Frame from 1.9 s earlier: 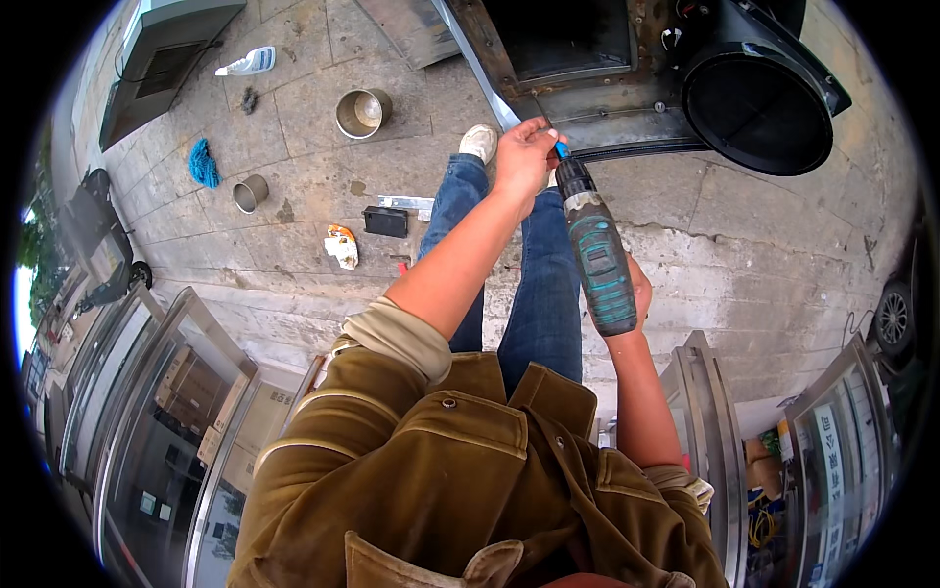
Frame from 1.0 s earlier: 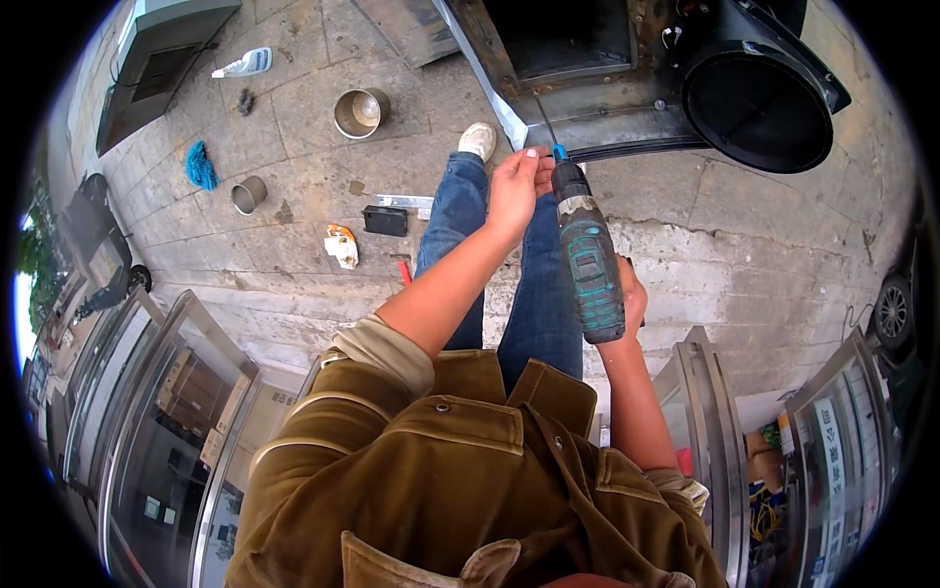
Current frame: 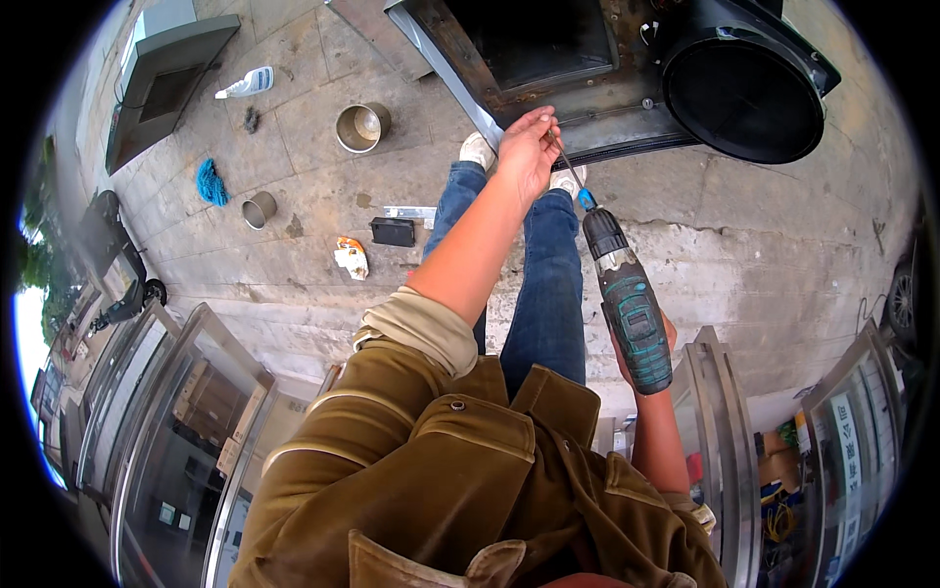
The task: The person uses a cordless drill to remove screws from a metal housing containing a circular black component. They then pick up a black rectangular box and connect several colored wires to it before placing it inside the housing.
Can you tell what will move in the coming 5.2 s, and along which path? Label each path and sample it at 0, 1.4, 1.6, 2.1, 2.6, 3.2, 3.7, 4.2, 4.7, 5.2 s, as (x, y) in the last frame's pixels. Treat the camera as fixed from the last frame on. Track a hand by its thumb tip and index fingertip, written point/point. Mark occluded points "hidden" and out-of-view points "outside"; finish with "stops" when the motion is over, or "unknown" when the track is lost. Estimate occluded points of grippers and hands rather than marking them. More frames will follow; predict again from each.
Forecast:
teal and black cordless drill: (630, 309) (573, 174) (542, 167) (558, 163) (568, 181) (687, 298) (696, 293) (693, 155) (711, 145) (726, 139)
left hand: (545, 117)/(551, 110) (483, 12)/(488, 8) (437, 27)/(484, 27) (449, 61)/(501, 62) outside (571, 58)/(573, 82) (604, 69)/(610, 71) outside outside outside
right hand: (637, 313)/(627, 301) (565, 200)/(580, 159) (555, 206)/(573, 150) (563, 192)/(573, 153) (559, 205)/(576, 158) (648, 319)/(665, 292) (653, 305)/(672, 283) (656, 192)/(663, 168) (678, 179)/(692, 156) (678, 180)/(697, 162)

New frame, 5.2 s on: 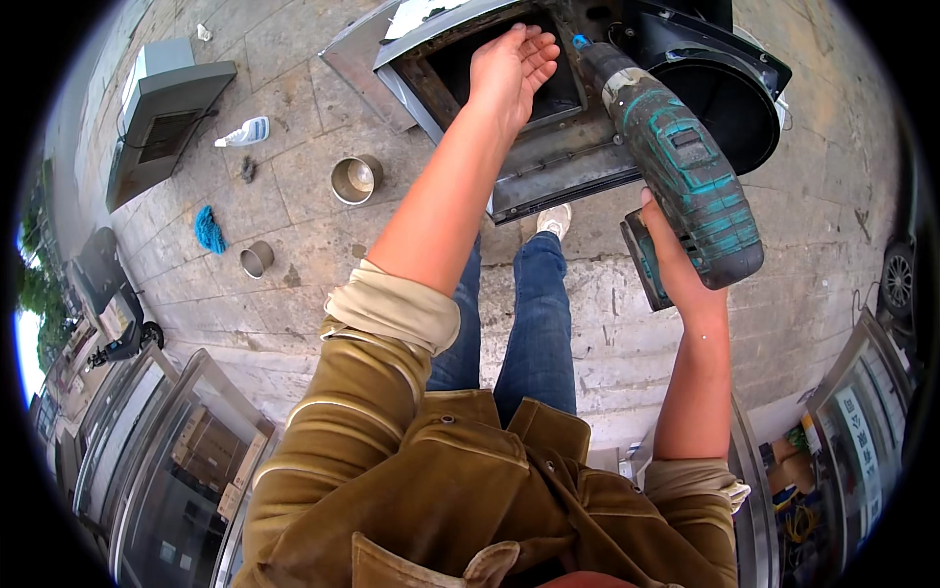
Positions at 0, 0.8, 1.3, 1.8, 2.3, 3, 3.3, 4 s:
teal and black cordless drill: (680, 165) (698, 300) (716, 342) (717, 346) (716, 347) (731, 382) (745, 389) (738, 358)
round black duct outlet: (711, 103) (711, 103) (711, 103) (711, 103) (711, 103) (699, 109) (692, 128) (588, 142)
left hand: (517, 27)/(539, 30) (539, 4)/(556, 8) (570, 221)/(563, 221) (555, 260)/(555, 254) (529, 190)/(526, 173) (633, 119)/(615, 116) (613, 141)/(594, 133) (528, 95)/(508, 70)
right hand: (639, 210)/(655, 191) (657, 315)/(674, 294) (681, 348)/(679, 344) (682, 352)/(680, 347) (681, 355)/(680, 344) (697, 388)/(698, 371) (713, 395)/(712, 372) (698, 374)/(697, 355)

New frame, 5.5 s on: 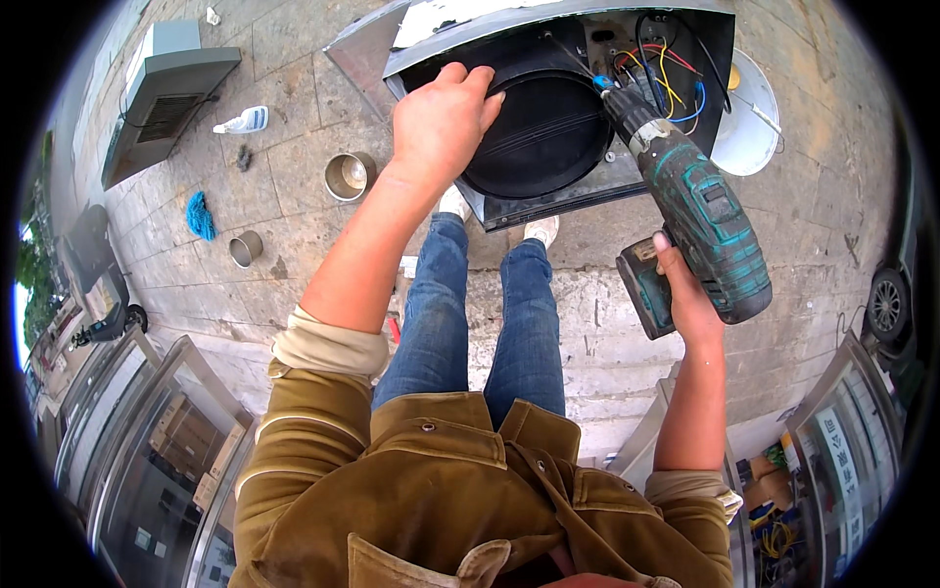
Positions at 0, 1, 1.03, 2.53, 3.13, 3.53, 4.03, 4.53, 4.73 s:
teal and black cordless drill: (699, 215) (690, 196) (690, 198) (708, 357) (688, 381) (696, 386) (659, 411) (593, 411) (573, 407)
screw with wide washer: (609, 156) (609, 156) (609, 156) (609, 156) (601, 177) (595, 193) (585, 216) (561, 235) (548, 229)
left hand: (499, 100)/(486, 77) (484, 78)/(474, 57) (483, 78)/(473, 58) (563, 230)/(578, 213) (609, 150)/(594, 152) (624, 151)/(615, 148) (588, 215)/(590, 215) (572, 230)/(576, 231) (559, 227)/(565, 231)
right hand: (653, 242)/(664, 226) (646, 225)/(657, 202) (646, 225)/(657, 201) (673, 365)/(683, 351) (659, 389)/(657, 387) (667, 393)/(669, 388) (629, 426)/(634, 413) (569, 424)/(579, 404) (547, 417)/(559, 398)

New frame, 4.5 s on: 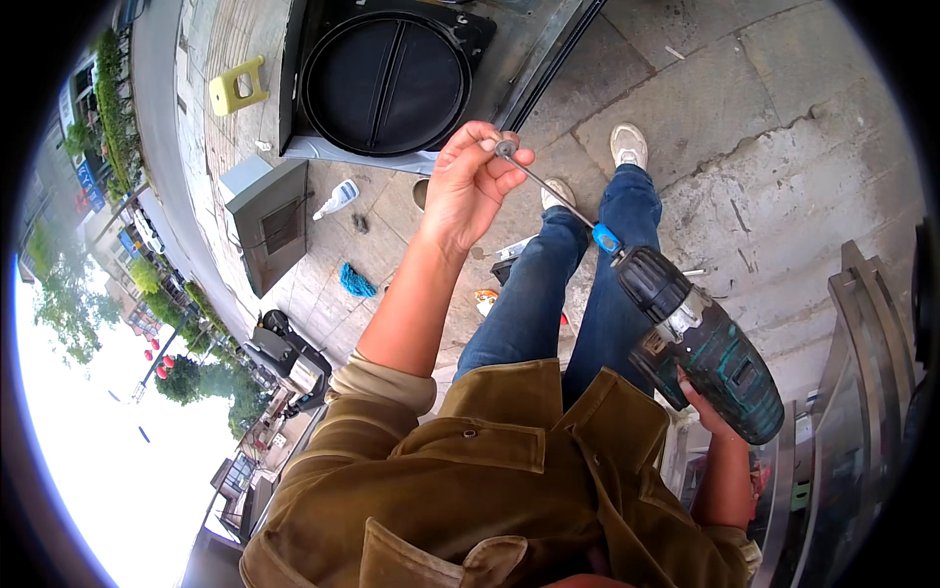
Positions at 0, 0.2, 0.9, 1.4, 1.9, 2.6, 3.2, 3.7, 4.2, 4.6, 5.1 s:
teal and black cordless drill: (711, 356) (684, 354) (660, 360) (668, 359) (669, 348) (685, 315) (663, 312) (644, 235) (627, 187) (621, 181) (547, 197)
screw with wide washer: (505, 148) (500, 151) (512, 154) (511, 153) (509, 154) (537, 86) (514, 85) (494, 62) (484, 57) (475, 54) (466, 56)
left hand: (487, 139)/(492, 137) (488, 143)/(495, 143) (506, 148)/(512, 147) (504, 145)/(510, 145) (507, 149)/(510, 144) (460, 109)/(473, 90) (447, 113)/(460, 94) (468, 112)/(469, 84) stops
right hand: (680, 379)/(687, 349) (652, 374)/(658, 346) (626, 367)/(634, 337) (632, 371)/(641, 339) (631, 369)/(641, 343) (655, 342)/(648, 333) (627, 333)/(630, 315) (623, 271)/(627, 245) (600, 222)/(599, 199) (592, 220)/(595, 194) (559, 223)/(575, 174)

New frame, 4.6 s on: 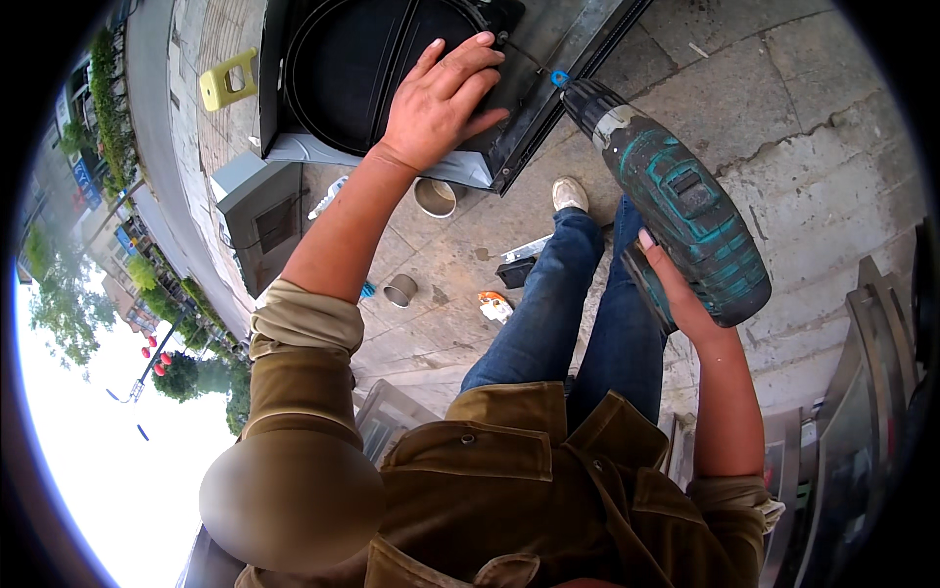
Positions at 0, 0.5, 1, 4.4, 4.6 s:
teal and black cordless drill: (676, 203) (601, 226) (671, 208) (681, 211) (672, 215)
right hand: (641, 248)/(645, 216) (614, 258)/(638, 200) (635, 235)/(638, 219) (645, 243)/(644, 221) (641, 248)/(641, 226)

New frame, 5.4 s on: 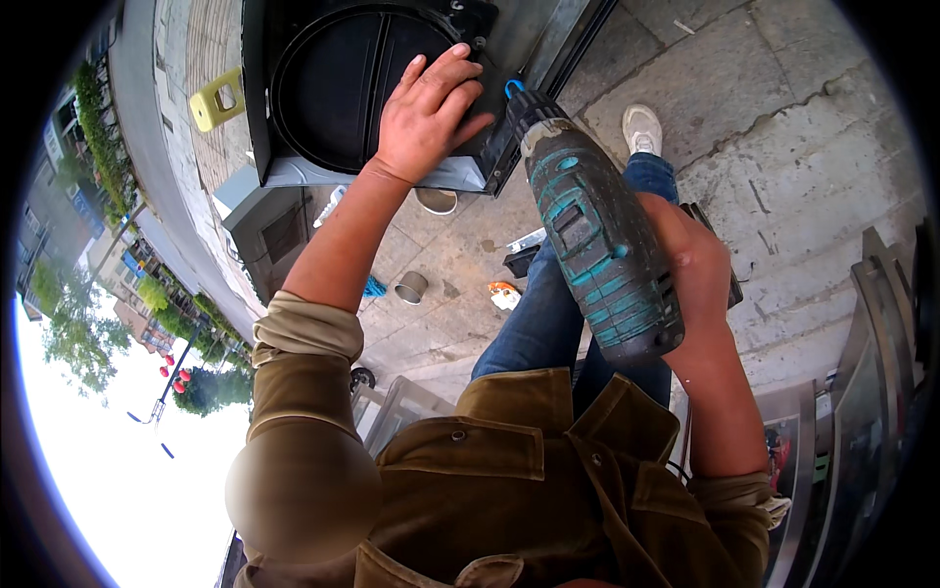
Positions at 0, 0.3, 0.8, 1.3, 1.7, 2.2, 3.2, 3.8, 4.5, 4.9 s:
teal and black cordless drill: (596, 232) (596, 217) (657, 215) (730, 257) (786, 275) (748, 272) (639, 164) (654, 184) (714, 329) (710, 318)
screw with wide washer: hidden hidden hidden hidden hidden (542, 140) (471, 132) (466, 127) (493, 107) (496, 110)
left hand: (482, 114)/(476, 90) (478, 113)/(475, 86) (478, 115)/(475, 89) (485, 60)/(492, 42) (499, 34)/(493, 32) (538, 137)/(530, 128) (468, 135)/(465, 130) (461, 133)/(457, 124) (477, 113)/(487, 93) (489, 120)/(492, 95)
right hand: (610, 251)/(621, 204) (598, 247)/(616, 196) (623, 255)/(632, 225) (684, 285)/(691, 257) (747, 299)/(750, 275) (711, 316)/(717, 285) (615, 223)/(641, 183) (629, 226)/(634, 217) (681, 362)/(680, 361) (662, 361)/(673, 324)

